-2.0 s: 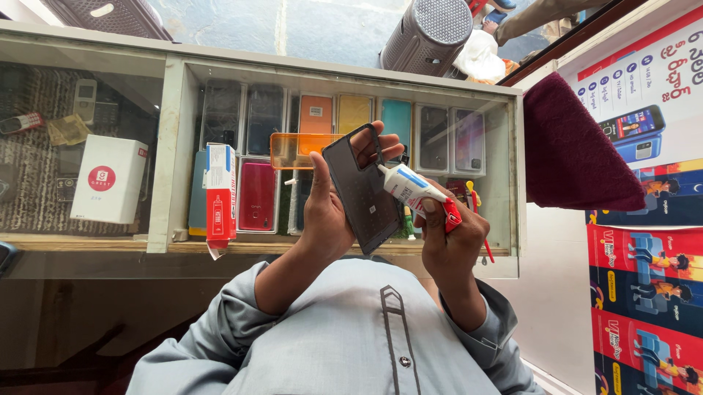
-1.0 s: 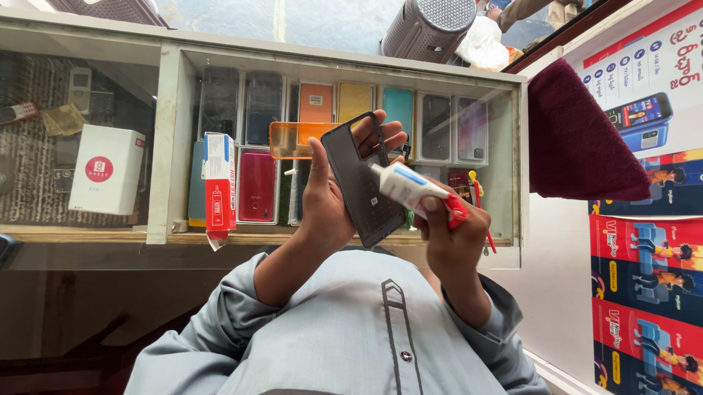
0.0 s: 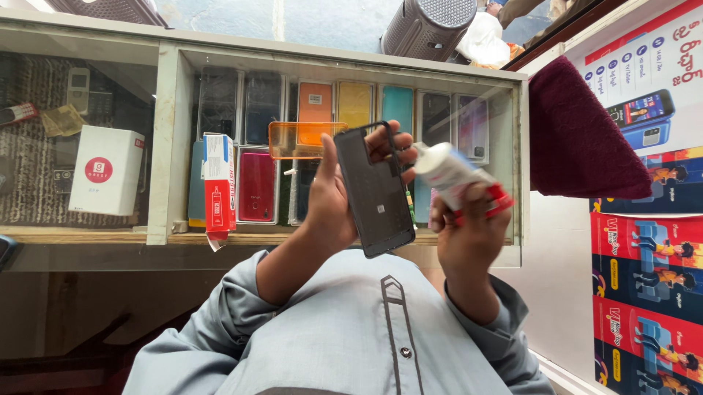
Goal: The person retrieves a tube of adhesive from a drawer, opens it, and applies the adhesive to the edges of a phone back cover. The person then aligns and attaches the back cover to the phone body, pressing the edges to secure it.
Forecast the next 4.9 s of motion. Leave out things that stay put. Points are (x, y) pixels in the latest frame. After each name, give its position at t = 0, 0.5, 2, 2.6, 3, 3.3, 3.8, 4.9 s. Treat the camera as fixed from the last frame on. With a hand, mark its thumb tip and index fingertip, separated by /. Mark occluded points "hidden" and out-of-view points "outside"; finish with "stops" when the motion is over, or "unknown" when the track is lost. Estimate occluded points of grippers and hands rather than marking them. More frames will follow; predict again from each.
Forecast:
black phone back cover: (373, 189) (341, 169) (383, 142) (397, 130) stops
white and red adhesive tube: (461, 181) (512, 192) (594, 188) (532, 172) (506, 160) (485, 164) (468, 178) (480, 196)
small white tube cap: (290, 171) (290, 171) (290, 171) (290, 171) (292, 175) (293, 178) hidden (428, 173)
left hand: (317, 136)/(391, 127) (275, 134)/(334, 117) (318, 110)/(356, 107) (354, 126)/(338, 117) (300, 172)/(295, 163) (302, 172)/(298, 166) (387, 161)/(391, 146) (417, 173)/(426, 164)
right hand: (482, 185)/(456, 178) (520, 207)/(503, 177) (606, 205)/(584, 176) (542, 182)/(519, 166) (520, 169)/(494, 155) (496, 170)/(469, 156) (474, 190)/(453, 165) (474, 212)/(475, 177)

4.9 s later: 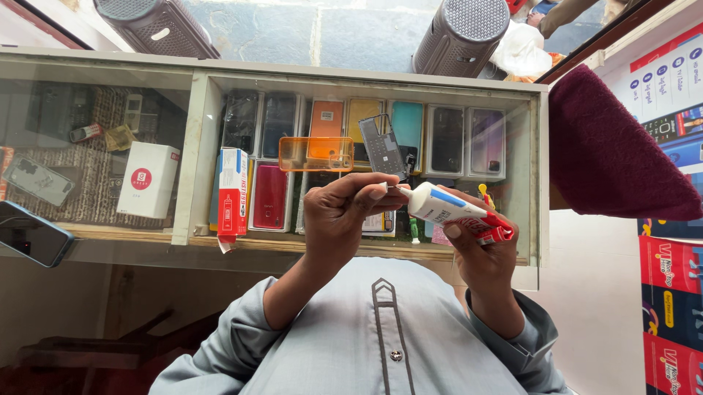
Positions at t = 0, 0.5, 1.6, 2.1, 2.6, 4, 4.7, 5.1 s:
white and red adhesive tube: (456, 212) (461, 213) (471, 216) (475, 220) (476, 223) (462, 218) (455, 217) (449, 213)
small white tube cap: (389, 187) (394, 191) hidden (400, 205) (399, 210) (402, 203) (402, 207) (386, 202)
left hand: (379, 187)/(393, 179) (385, 192)/(399, 183) (393, 196)/(405, 192) (394, 199)/(408, 198) (397, 202)/(409, 206) (406, 195)/(422, 198) (395, 204)/(392, 203) (392, 200)/(395, 191)
right hand: (448, 227)/(452, 193) (453, 228)/(455, 196) (461, 231)/(460, 195) (463, 236)/(463, 199) (465, 239)/(463, 202) (452, 232)/(453, 196) (443, 228)/(441, 199) (443, 225)/(436, 199)

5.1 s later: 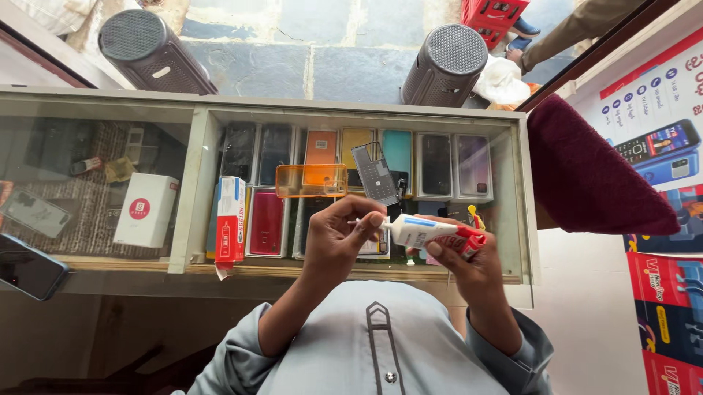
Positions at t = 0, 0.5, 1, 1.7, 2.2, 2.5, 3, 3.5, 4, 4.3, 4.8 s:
white and red adhesive tube: (435, 234) (427, 233) (424, 235) (418, 229) (443, 193) (438, 185) (442, 190) stops
small white tube cap: (376, 224) (367, 219) (376, 217) (375, 215) (411, 168) (416, 167) (426, 164) stops
left hand: (381, 222)/(384, 214) (375, 222)/(373, 202) (373, 215)/(374, 209) (379, 218)/(379, 206) (367, 207)/(360, 178) (348, 218)/(342, 205) (364, 207)/(346, 189) (373, 194)/(350, 184) (365, 185)/(357, 181) (376, 192)/(363, 179) (371, 196)/(359, 175)
right hand: (430, 245)/(422, 220) (428, 243)/(417, 226) (418, 245)/(418, 216) (422, 237)/(412, 218) (448, 196)/(437, 186) (449, 186)/(437, 181) (447, 204)/(438, 201) (376, 176)/(399, 157) (385, 169)/(394, 165) (384, 168)/(381, 167) (499, 179)/(485, 95)

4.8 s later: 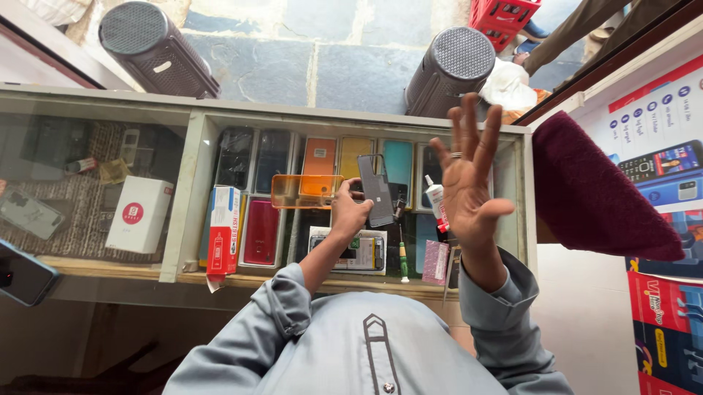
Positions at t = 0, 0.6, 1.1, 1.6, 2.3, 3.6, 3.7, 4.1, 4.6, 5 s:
black phone back cover: (376, 190) (356, 180) (377, 199) (400, 244) (431, 378) (416, 255) (414, 257) (407, 274) (465, 299) outside
phone body with exposed battery: (354, 252) (354, 252) (354, 252) (354, 252) (354, 252) (351, 245) (351, 244) (322, 236) (324, 255) (364, 263)
left hand: (371, 201)/(359, 178) (351, 190)/(352, 181) (368, 209)/(368, 194) (368, 224)/(353, 198) (318, 265)/(312, 212) (332, 235)/(340, 213) (326, 227)/(342, 213) (272, 209)/(323, 185) (258, 222)/(336, 190) (289, 221)/(375, 196)
right hand: (506, 211)/(497, 114) (407, 176)/(408, 161) (418, 187)/(380, 195) (437, 218)/(383, 214) (510, 359)/(402, 303) (423, 243)/(402, 233) (423, 243)/(402, 233) (442, 263)/(403, 238) (545, 302)/(444, 258) outside/(420, 372)

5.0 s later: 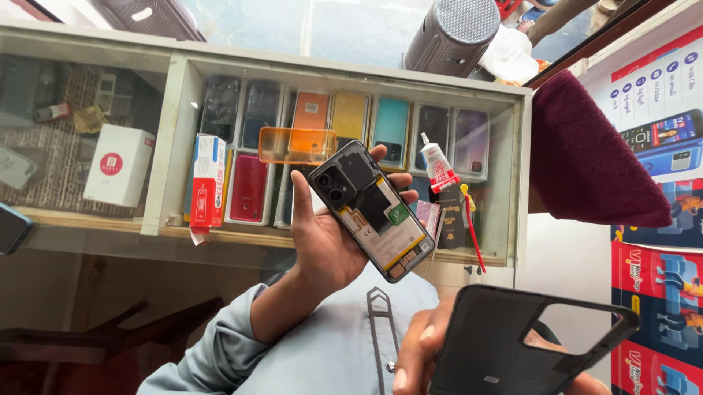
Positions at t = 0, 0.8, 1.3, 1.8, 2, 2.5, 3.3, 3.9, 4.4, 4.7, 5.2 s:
black phone back cover: (522, 349) (486, 252) (496, 236) (489, 237) (460, 225) (395, 202) (379, 204) (379, 205) (379, 208) (378, 211) (383, 221)
phone body with exposed battery: (371, 212) (389, 231) (377, 235) (368, 228) (367, 223) (332, 192) (342, 210) (346, 212) (351, 215) (352, 218) (361, 229)
left hand: (284, 174)/(378, 151) (294, 173)/(380, 151) (295, 177)/(374, 158) (290, 169)/(377, 145) (296, 167)/(384, 143) (306, 169)/(398, 148) (297, 181)/(388, 145) (349, 207)/(389, 148) (345, 203)/(394, 151) (342, 201)/(395, 151) (341, 206)/(406, 159)
right hand: (612, 382)/(423, 329) (530, 290)/(446, 210) (554, 250)/(463, 189) (532, 276)/(450, 183) (468, 276)/(455, 176) (361, 242)/(413, 162) (358, 247)/(401, 167) (356, 248)/(402, 169) (357, 253)/(406, 171) (360, 245)/(405, 173) (385, 226)/(414, 183)

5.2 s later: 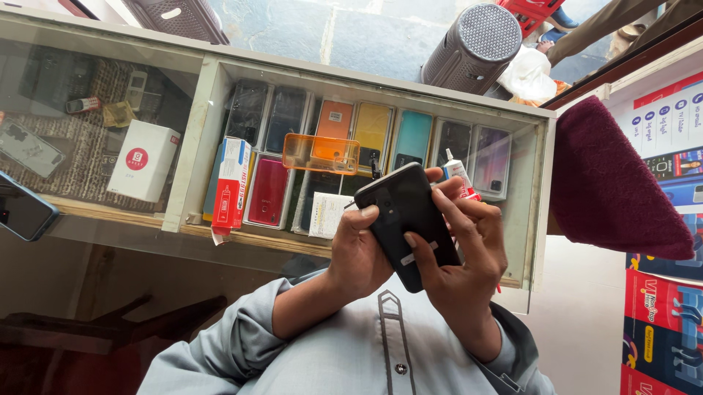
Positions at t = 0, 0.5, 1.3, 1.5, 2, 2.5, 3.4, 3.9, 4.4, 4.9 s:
black phone back cover: (408, 226) (414, 239) (418, 241) (418, 237) (424, 232) (423, 253) (410, 248) (405, 248) (402, 245) (395, 230)
phone body with exposed battery: (408, 226) (414, 239) (418, 241) (418, 235) (427, 224) (423, 253) (410, 248) (405, 248) (402, 245) (395, 230)
left hand: (372, 208)/(433, 169) (393, 209)/(436, 193) (421, 236)/(422, 214) (422, 240)/(420, 220) (426, 244)/(420, 224) (430, 249)/(431, 227) (420, 240)/(420, 220) (415, 237)/(417, 213) (410, 232)/(409, 213) (391, 217)/(390, 203)
right hand: (408, 232)/(440, 192) (428, 227)/(433, 220) (435, 217)/(436, 210) (436, 222)/(439, 213) (434, 233)/(439, 212) (444, 213)/(441, 213) (427, 200)/(424, 203) (441, 197)/(426, 195) (440, 203)/(431, 198) (534, 255)/(545, 247)

